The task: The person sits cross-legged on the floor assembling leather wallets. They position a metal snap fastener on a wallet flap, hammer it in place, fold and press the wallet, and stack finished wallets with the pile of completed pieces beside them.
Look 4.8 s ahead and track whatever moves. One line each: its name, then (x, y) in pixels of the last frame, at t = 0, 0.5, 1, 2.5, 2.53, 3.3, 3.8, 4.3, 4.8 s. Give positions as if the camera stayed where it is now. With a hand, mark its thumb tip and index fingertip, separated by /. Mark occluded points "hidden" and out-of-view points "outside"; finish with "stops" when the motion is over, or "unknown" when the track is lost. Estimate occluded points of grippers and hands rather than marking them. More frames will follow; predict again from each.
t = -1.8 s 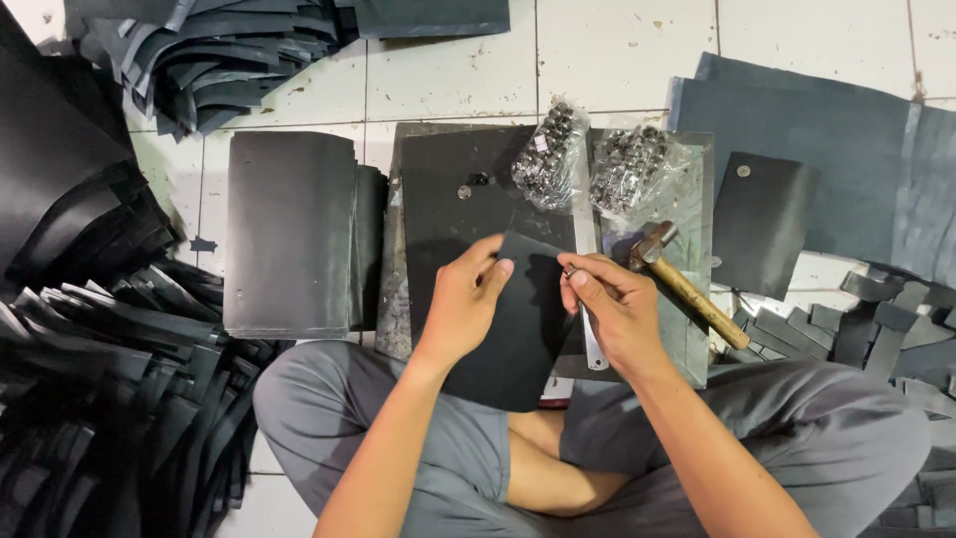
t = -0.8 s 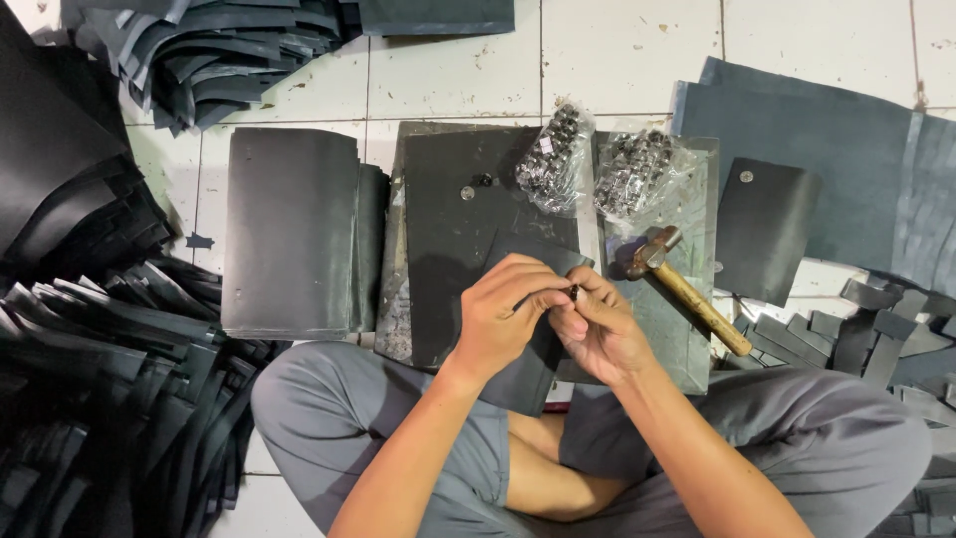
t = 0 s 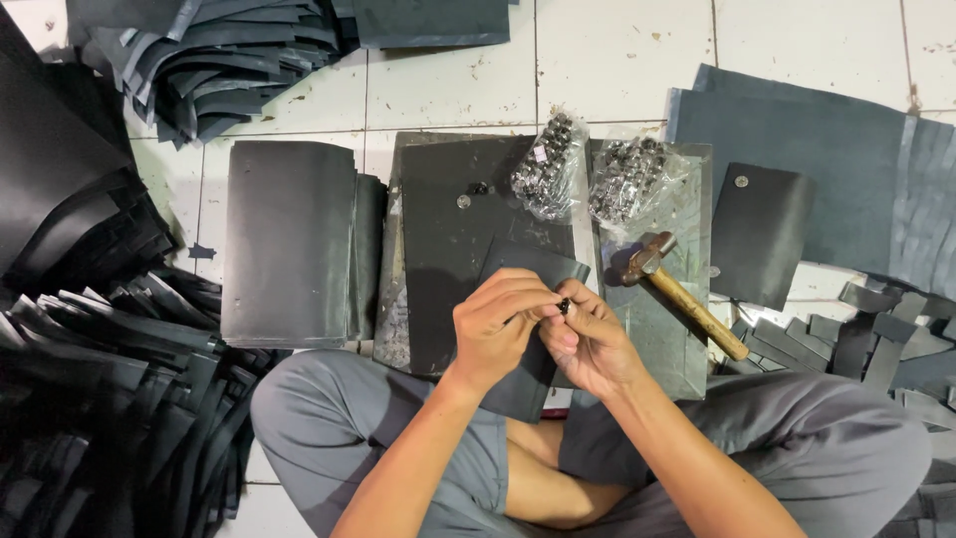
black leather wallet panel with floral lining: (521, 335) (517, 331) (528, 336) (539, 353) (541, 353) (510, 281) (498, 280) stops
metal snap fastener: (565, 305) (551, 286) (558, 283) (556, 281) (557, 281) hidden hidden hidden hidden
left hand: (556, 292)/(560, 304) (504, 280)/(487, 274) (525, 299)/(538, 275) (535, 307)/(548, 270) (535, 307)/(549, 270) (567, 330)/(580, 328) (549, 332)/(551, 289) (556, 318)/(555, 293) (562, 307)/(564, 278)
right hand: (571, 307)/(563, 296) (559, 287)/(554, 277) (568, 283)/(563, 275) (563, 280)/(577, 271) (560, 280)/(578, 263) (572, 314)/(578, 294) (579, 287)/(560, 279) (567, 301)/(566, 297) (664, 278)/(682, 264)

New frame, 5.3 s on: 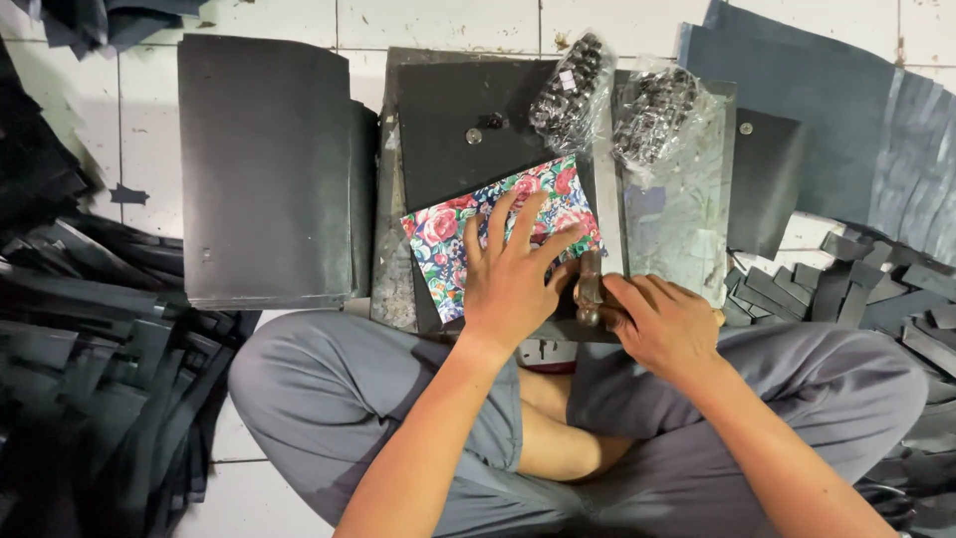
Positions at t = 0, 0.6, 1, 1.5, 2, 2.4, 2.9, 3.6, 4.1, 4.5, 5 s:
black leather wallet panel with floral lining: (500, 238) (501, 237) (500, 237) (504, 241) (498, 240) (500, 240) (505, 235) (501, 232) (520, 239) (558, 282) (563, 283)
wooden-handled hammer: (635, 302) (624, 301) (626, 298) (651, 268) (634, 268) (620, 283) (700, 251) (707, 244) stops
left hand: (570, 265)/(577, 232) (576, 262)/(578, 231) (573, 260)/(578, 230) (576, 262)/(574, 239) (569, 261)/(571, 233) (572, 269)/(575, 233) (566, 265)/(577, 227) (567, 261)/(562, 248) (566, 253)/(565, 243) (595, 231)/(577, 231) (588, 254)/(562, 239)
right hand: (608, 302)/(607, 274) (594, 294)/(603, 269) (597, 291)/(611, 261) (632, 242)/(629, 277) (612, 245)/(618, 284) (578, 273)/(613, 266) (654, 241)/(689, 245) (611, 252)/(586, 239) (605, 262)/(605, 235) (632, 246)/(617, 246) (628, 247)/(620, 240)

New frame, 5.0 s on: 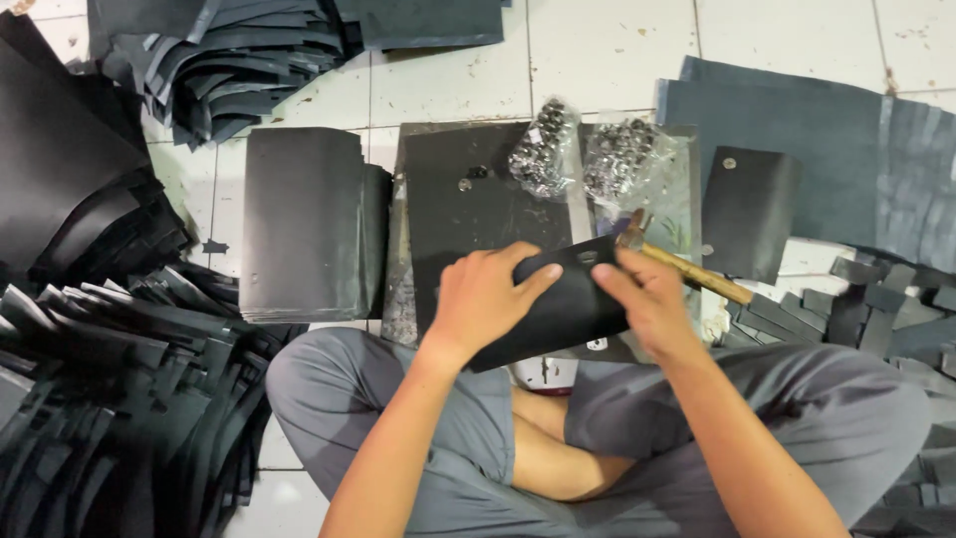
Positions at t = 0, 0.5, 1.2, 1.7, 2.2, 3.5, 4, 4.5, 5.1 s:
black leather wallet panel with floral lining: (541, 303) (545, 245) (532, 266) (525, 265) (540, 258) (554, 297) (580, 274) (583, 268) (587, 266)
metal snap fastener: (587, 256) hidden hidden hidden hidden hidden (634, 236) (636, 227) (641, 228)
metal snap fastener: (465, 184) (465, 184) (465, 184) (485, 218) (541, 276) (595, 282) (536, 282) (542, 285) (544, 291)
left hand: (550, 274)/(535, 264) (465, 265)/(479, 268) (456, 267)/(458, 254) (442, 274)/(451, 258) (446, 267)/(450, 245) (479, 279)/(487, 253) (515, 296)/(523, 268) (517, 302)/(529, 278) (518, 302)/(533, 281)
right hand: (604, 270)/(597, 264) (602, 276)/(596, 275) (472, 198)/(464, 187) (486, 232)/(495, 219) (542, 279)/(553, 270) (601, 288)/(602, 277) (542, 280)/(544, 272) (543, 286)/(550, 279) (546, 288)/(554, 295)

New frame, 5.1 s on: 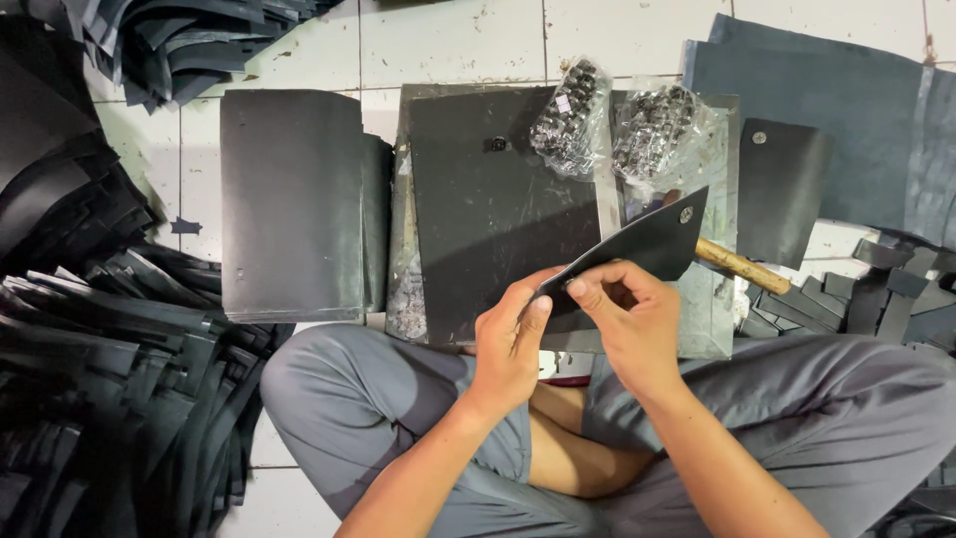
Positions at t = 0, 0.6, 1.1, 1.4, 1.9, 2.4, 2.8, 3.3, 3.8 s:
black leather wallet panel with floral lining: (620, 257) (626, 253) (628, 253) (628, 253) (629, 270) (581, 266) (574, 276) (572, 273) (571, 263)
wooden-handled hammer: (719, 256) (719, 256) (719, 256) (719, 256) (719, 256) (719, 256) (719, 256) (726, 238) (719, 290)
metal snap fastener: (686, 215) (696, 212) (698, 209) (697, 212) (714, 245) hidden hidden hidden hidden
left hand: (543, 297)/(560, 273) (546, 299)/(559, 271) (548, 299)/(566, 275) (544, 296)/(564, 275) (546, 287)/(551, 265) (534, 287)/(548, 295) (488, 338)/(509, 296) (511, 284)/(527, 244) (515, 271)/(512, 225)
right hand: (571, 280)/(579, 287) (563, 284)/(572, 278) (567, 290)/(571, 286) (570, 285)/(578, 292) (559, 276)/(587, 235) (570, 298)/(565, 307) (527, 341)/(528, 336) (696, 240)/(709, 207) (674, 287)/(677, 285)

